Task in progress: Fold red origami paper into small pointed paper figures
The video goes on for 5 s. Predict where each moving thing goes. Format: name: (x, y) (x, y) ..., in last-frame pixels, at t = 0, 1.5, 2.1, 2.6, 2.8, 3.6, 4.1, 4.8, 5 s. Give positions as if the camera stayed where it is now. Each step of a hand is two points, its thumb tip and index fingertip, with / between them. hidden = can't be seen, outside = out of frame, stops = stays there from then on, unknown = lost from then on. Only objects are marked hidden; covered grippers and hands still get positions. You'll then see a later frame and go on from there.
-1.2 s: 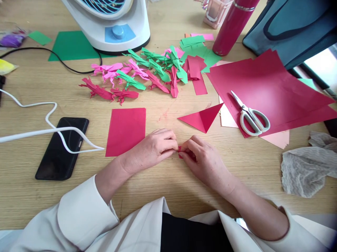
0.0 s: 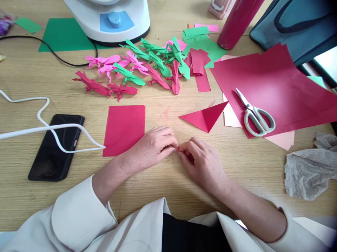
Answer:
left hand: (176, 146)/(177, 150) (173, 147)/(173, 150) (169, 147)/(172, 150) (168, 148)/(172, 150) (168, 147)/(172, 151) (175, 145)/(174, 148) stops
right hand: (182, 151)/(182, 154) (190, 159)/(182, 158) (189, 158)/(180, 156) (189, 159)/(177, 154) (189, 158)/(177, 153) (190, 160)/(176, 154) (194, 162)/(182, 158) (199, 163)/(190, 164) (200, 161)/(192, 167)

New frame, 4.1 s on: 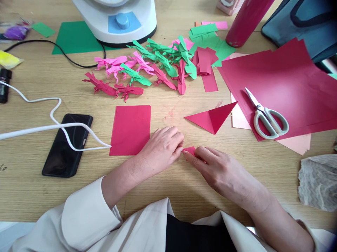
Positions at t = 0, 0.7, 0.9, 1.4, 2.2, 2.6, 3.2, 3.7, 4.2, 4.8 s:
small folded red origami paper: (189, 151) (189, 153) (189, 153) (194, 158) (195, 156) (198, 158) (194, 157) (192, 157) stops
left hand: (181, 146)/(178, 149) (181, 147)/(178, 149) (181, 146)/(178, 149) (186, 154)/(185, 148) (187, 152)/(186, 154) (187, 151)/(192, 152) (186, 150)/(191, 153) (185, 151)/(188, 156) (185, 149)/(187, 149) (190, 148)/(186, 152)
right hand: (199, 164)/(187, 160) (205, 165)/(195, 166) (206, 163)/(197, 169) (200, 151)/(194, 153) (196, 155)/(196, 157) (197, 152)/(197, 145) (195, 154)/(193, 148) (194, 155)/(191, 150) (191, 156)/(191, 147) (187, 157)/(191, 161)

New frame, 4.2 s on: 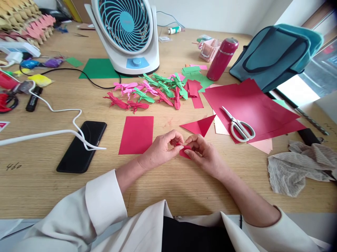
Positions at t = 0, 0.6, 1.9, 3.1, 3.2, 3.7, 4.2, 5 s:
small folded red origami paper: (185, 152) (186, 150) (192, 143) (196, 145) (196, 146) (195, 143) stops
left hand: (181, 146)/(182, 145) (185, 145)/(182, 148) (196, 134)/(191, 136) (200, 140)/(193, 141) (202, 142)/(194, 142) (201, 145)/(192, 145) (198, 147)/(195, 149) (198, 145)/(196, 147)
right hand: (185, 151)/(186, 145) (183, 150)/(186, 155) (208, 133)/(200, 129) (204, 138)/(200, 139) (204, 138)/(200, 138) (202, 136)/(199, 139) (204, 137)/(200, 139) (201, 140)/(200, 141)

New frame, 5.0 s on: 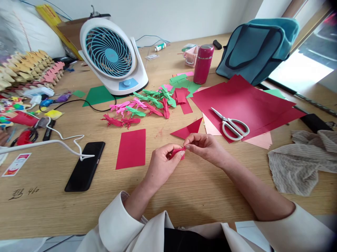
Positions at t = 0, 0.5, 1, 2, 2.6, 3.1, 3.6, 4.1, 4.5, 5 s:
left hand: (184, 151)/(184, 154) (186, 153)/(186, 150) (185, 154)/(186, 151) (183, 151)/(184, 154) (180, 144)/(176, 147) (177, 144)/(175, 147) (173, 141)/(172, 147) (179, 146)/(176, 148) (177, 144)/(176, 146) (174, 141)/(176, 144)
right hand: (184, 147)/(185, 147) (186, 147)/(185, 146) (186, 147)/(186, 149) (184, 142)/(186, 148) (177, 153)/(180, 151) (175, 153)/(181, 157) stops

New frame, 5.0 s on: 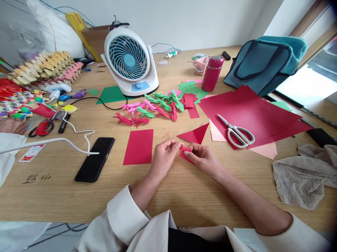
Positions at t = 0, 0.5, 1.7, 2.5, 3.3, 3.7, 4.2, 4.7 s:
left hand: (182, 142)/(183, 145) (182, 143)/(180, 146) (188, 149)/(185, 155) (184, 147)/(188, 150) (185, 149)/(186, 144) (187, 150)/(186, 141) (187, 151)/(187, 150) (186, 147)/(184, 146)
right hand: (183, 152)/(187, 157) (184, 150)/(186, 154) (188, 145)/(190, 149) (187, 148)/(190, 148) (189, 145)/(191, 145) (189, 147)/(191, 148) (187, 148)/(188, 150) (188, 153)/(188, 148)

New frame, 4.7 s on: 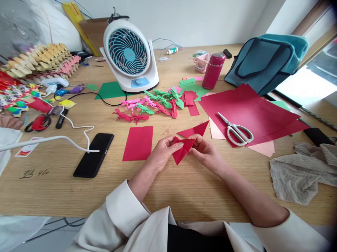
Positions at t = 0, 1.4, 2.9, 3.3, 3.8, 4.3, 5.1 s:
left hand: (186, 144)/(184, 143) (187, 146)/(183, 146) (188, 150)/(186, 148) (191, 159)/(187, 145) (185, 152)/(189, 145) (185, 152)/(190, 147) (186, 148)/(188, 145)
right hand: (188, 149)/(188, 145) (189, 153)/(186, 152) (191, 152)/(190, 152) (192, 152)/(192, 153) (195, 146)/(193, 146) (195, 148)/(196, 152) (194, 149)/(191, 147)

